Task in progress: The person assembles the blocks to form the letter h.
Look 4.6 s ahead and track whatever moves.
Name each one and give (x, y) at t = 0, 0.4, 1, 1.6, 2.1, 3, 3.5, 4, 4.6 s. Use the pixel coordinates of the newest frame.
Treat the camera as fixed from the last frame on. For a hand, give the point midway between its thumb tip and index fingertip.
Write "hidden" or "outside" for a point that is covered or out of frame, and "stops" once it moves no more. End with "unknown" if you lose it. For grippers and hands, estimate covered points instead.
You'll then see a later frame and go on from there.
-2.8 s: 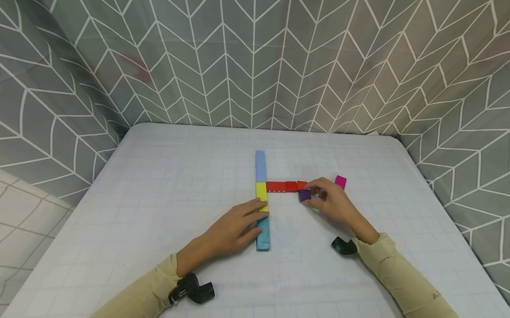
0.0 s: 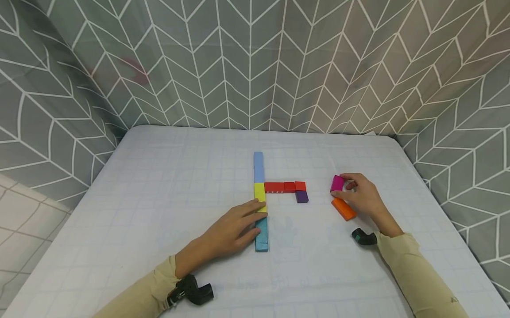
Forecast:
magenta block: (337, 184) (338, 181) (335, 183) (327, 190) (323, 196) (317, 203) (313, 207) (311, 209) (309, 210)
right hand: (338, 185) (340, 182) (336, 183) (329, 190) (322, 197) (315, 206) (312, 209) (309, 212) (308, 213)

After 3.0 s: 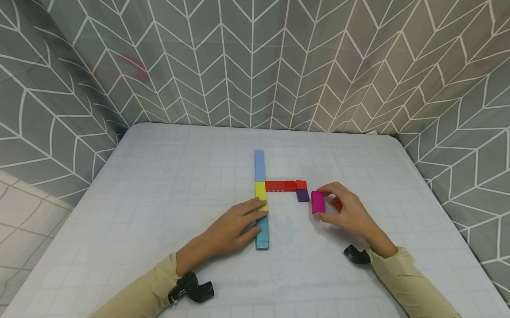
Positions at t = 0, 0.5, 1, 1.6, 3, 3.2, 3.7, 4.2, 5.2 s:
magenta block: (318, 202) (315, 206) (312, 208) (310, 209) stops
right hand: (317, 205) (313, 208) (310, 211) (309, 212) (307, 215) (307, 215) (306, 215) (319, 204) (336, 210)

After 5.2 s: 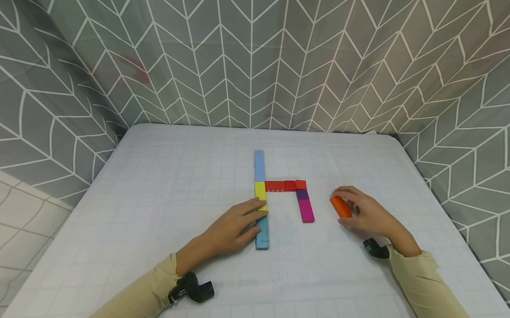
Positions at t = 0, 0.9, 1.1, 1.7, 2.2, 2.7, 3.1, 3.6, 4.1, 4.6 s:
orange block: (341, 207) (334, 206) (332, 208) (324, 218) (320, 222) (316, 227) (316, 231) (314, 234) (313, 235) hidden
right hand: (336, 210) (333, 210) (330, 212) (322, 220) (317, 225) (313, 230) (312, 235) (309, 239) (308, 238) unknown

